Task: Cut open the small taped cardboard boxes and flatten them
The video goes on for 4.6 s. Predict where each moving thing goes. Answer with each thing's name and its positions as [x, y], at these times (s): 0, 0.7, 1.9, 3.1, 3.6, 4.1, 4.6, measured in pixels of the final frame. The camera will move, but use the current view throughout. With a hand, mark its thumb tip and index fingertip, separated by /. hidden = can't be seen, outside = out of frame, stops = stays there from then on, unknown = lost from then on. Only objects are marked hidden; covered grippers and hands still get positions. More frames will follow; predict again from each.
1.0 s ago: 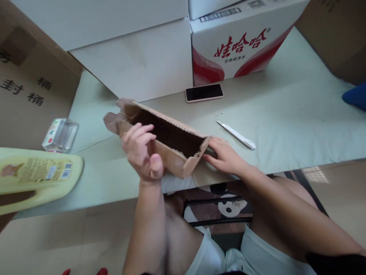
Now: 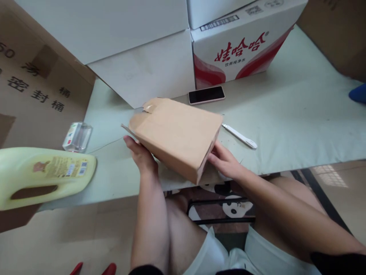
small brown cardboard box: [174, 137] [150, 134] [166, 131] [146, 123] [163, 125] [173, 126] [166, 130]
white utility knife: [240, 137] [233, 132] [220, 151] [233, 133] [240, 142] stops
right hand: [207, 156]/[198, 139] [233, 136]/[234, 131] [222, 157]/[209, 148] [237, 142]/[227, 131] [212, 163]/[208, 142] [221, 142]/[225, 120] [198, 163]/[197, 145]

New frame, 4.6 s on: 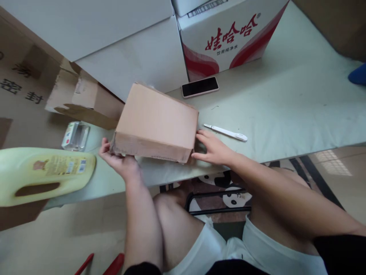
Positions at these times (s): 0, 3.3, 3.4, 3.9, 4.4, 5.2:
small brown cardboard box: [157, 125] [188, 140] [186, 137] [188, 116] [340, 63] hidden
right hand: [191, 155]/[190, 138] [223, 134]/[223, 133] [222, 132]/[225, 133] [251, 107]/[235, 115] [318, 130]/[330, 136] [190, 100]/[191, 94]

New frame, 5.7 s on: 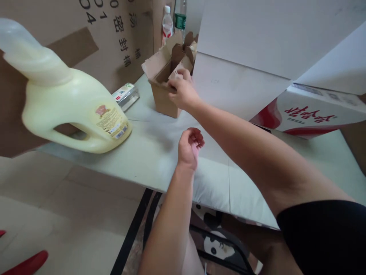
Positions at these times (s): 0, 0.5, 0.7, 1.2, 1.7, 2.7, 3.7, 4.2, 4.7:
small brown cardboard box: [167, 82] [213, 153] [238, 158] [246, 169] [254, 135] [223, 163] [231, 151] [234, 152] [236, 153]
white utility knife: [279, 194] [279, 194] [279, 194] [279, 194] [279, 194] [277, 181] [355, 222] outside outside
left hand: [192, 130]/[198, 133] [155, 130]/[162, 125] [201, 130]/[209, 131] [237, 140]/[242, 137] unknown
right hand: [169, 93]/[166, 84] [263, 185]/[253, 177] [280, 186]/[291, 165] [324, 199]/[301, 180] [298, 199]/[291, 164] [273, 188]/[270, 177] [325, 212]/[326, 210] [327, 209]/[330, 208] [345, 205]/[329, 199]

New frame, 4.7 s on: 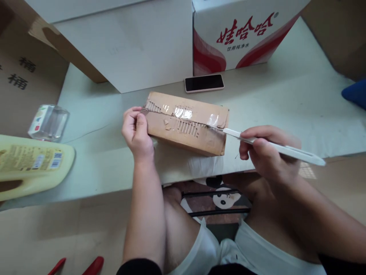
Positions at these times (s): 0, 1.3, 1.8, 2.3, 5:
small brown cardboard box: [186, 124] [178, 127] [177, 101] [204, 87] [200, 126]
white utility knife: [272, 147] [306, 123] hidden hidden hidden
left hand: [141, 115]/[144, 118] [132, 114]/[134, 122] [132, 116]/[143, 117] [154, 125]/[157, 101] [164, 117]/[163, 115]
right hand: [250, 139]/[240, 139] [295, 114]/[283, 115] [217, 146]/[208, 131] [239, 117]/[239, 111] [257, 113]/[256, 98]

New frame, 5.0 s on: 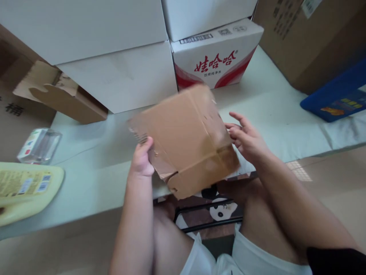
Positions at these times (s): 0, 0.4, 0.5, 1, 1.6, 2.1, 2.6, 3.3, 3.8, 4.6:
small brown cardboard box: [184, 141] [180, 129] [199, 124] [303, 38] hidden hidden hidden hidden hidden hidden
small brown cardboard box: [66, 95] [66, 95] [66, 95] [66, 95] [66, 95] [64, 98] [138, 165] [168, 151] [158, 128] [157, 141]
left hand: [152, 135]/[152, 134] [134, 132]/[143, 129] [122, 132]/[139, 130] [121, 133]/[137, 132] [86, 149]/[99, 149] [71, 162]/[80, 161] [55, 171]/[72, 157] [128, 139]/[131, 130] unknown
right hand: [229, 128]/[229, 115] [212, 152]/[212, 154] [238, 148]/[240, 149] [287, 85]/[301, 83] [151, 122]/[147, 117] [62, 117]/[63, 117] [166, 162]/[156, 163] [193, 160]/[183, 156] [190, 156]/[187, 130] [180, 174]/[167, 172]

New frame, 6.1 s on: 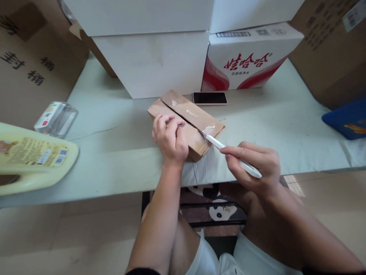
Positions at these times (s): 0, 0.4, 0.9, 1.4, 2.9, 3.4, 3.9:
small brown cardboard box: [188, 124] [187, 124] [184, 125] hidden [198, 148] [204, 138] outside
white utility knife: [232, 154] [244, 151] [231, 137] [224, 130] hidden hidden [227, 131]
left hand: [178, 129]/[186, 126] [176, 128]/[184, 126] [169, 130]/[175, 126] unknown
right hand: [230, 155]/[220, 157] [242, 149]/[230, 153] unknown

